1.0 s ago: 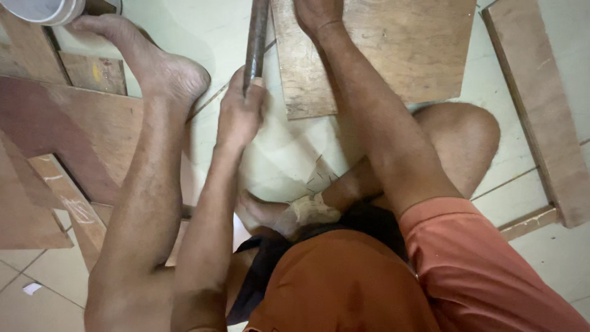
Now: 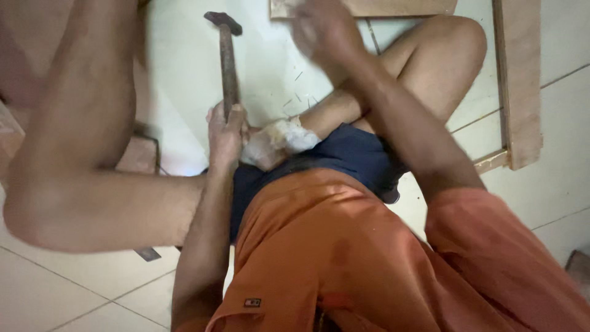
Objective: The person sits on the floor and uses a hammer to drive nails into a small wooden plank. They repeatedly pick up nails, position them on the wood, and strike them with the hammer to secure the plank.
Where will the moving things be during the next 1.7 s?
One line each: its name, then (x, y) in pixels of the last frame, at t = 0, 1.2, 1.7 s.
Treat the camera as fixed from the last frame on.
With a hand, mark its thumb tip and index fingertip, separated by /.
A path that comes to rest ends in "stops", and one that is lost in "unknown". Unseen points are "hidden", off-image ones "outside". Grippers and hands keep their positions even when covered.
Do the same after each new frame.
hammer: (228, 63) (249, 28) (246, 34)
left hand: (241, 104)/(245, 114) (272, 92)/(258, 83) (267, 89)/(257, 79)
right hand: (301, 24)/(299, 25) (273, 79)/(269, 77) (280, 88)/(278, 84)

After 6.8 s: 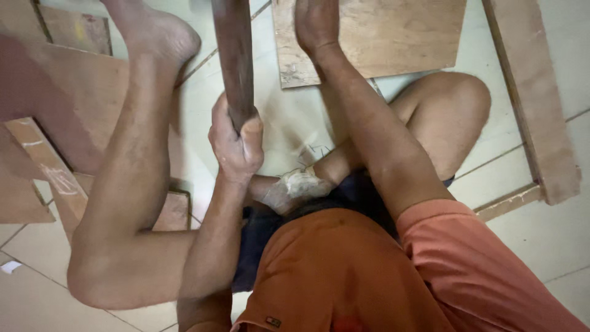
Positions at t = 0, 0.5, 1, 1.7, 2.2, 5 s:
hammer: (234, 51) (261, 46) (246, 110) (245, 122) (244, 115) (256, 99)
left hand: (254, 116)/(243, 93) (264, 103)/(255, 92) (254, 150)/(260, 156) (268, 143)/(270, 144) (272, 143)/(272, 142) (267, 131)/(249, 113)

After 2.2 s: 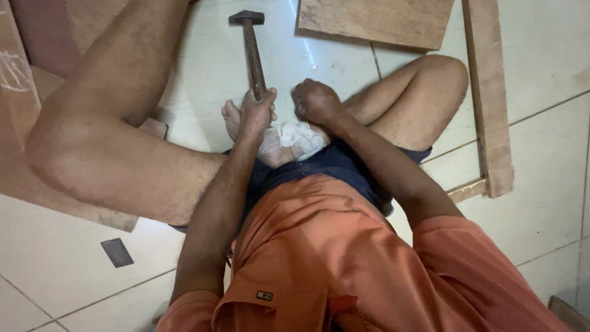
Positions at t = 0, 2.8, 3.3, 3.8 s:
hammer: (253, 55) (275, 31) (286, 34) (282, 28)
left hand: (274, 89)/(271, 93) (279, 64)/(264, 46) (281, 80)/(269, 54) (277, 77)/(266, 51)

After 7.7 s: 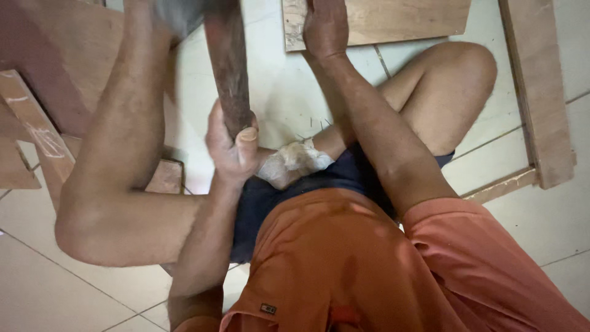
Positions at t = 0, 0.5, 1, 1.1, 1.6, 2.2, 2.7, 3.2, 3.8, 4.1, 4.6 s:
hammer: (226, 55) (197, 62) (214, 48) (257, 48) (271, 60) (236, 57) (248, 61) (246, 96) (247, 93) (245, 85) (242, 79)
left hand: (250, 126)/(235, 95) (237, 135)/(224, 104) (244, 120)/(232, 96) (261, 107)/(252, 92) (262, 107)/(249, 92) (255, 118)/(242, 102) (250, 123)/(246, 119) (262, 124)/(265, 130) (268, 122)/(268, 126) (268, 119)/(267, 127) (267, 120)/(257, 113)
right hand: (313, 0)/outside outside outside (313, 0)/outside (315, 2)/outside (315, 2)/outside outside (318, 116)/(320, 115) (310, 109)/(315, 104) (307, 111)/(311, 108) (310, 99)/(310, 93)

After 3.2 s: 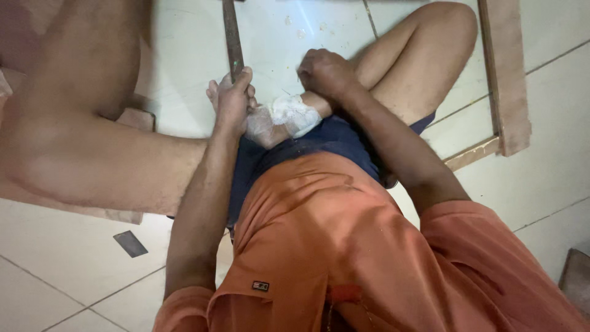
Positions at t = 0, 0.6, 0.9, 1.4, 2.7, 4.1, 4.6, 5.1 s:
hammer: (232, 37) (233, 33) (232, 26) (228, 21) outside (225, 1) stops
left hand: (248, 70)/(250, 80) (254, 67)/(253, 75) (253, 67)/(251, 78) (252, 68)/(241, 63) (237, 15)/outside outside outside outside
right hand: (304, 72)/(306, 72) (296, 65)/(301, 60) (293, 66)/(297, 63) (297, 48)/(298, 42) outside (436, 31)/(431, 15) (427, 63)/(420, 51) outside

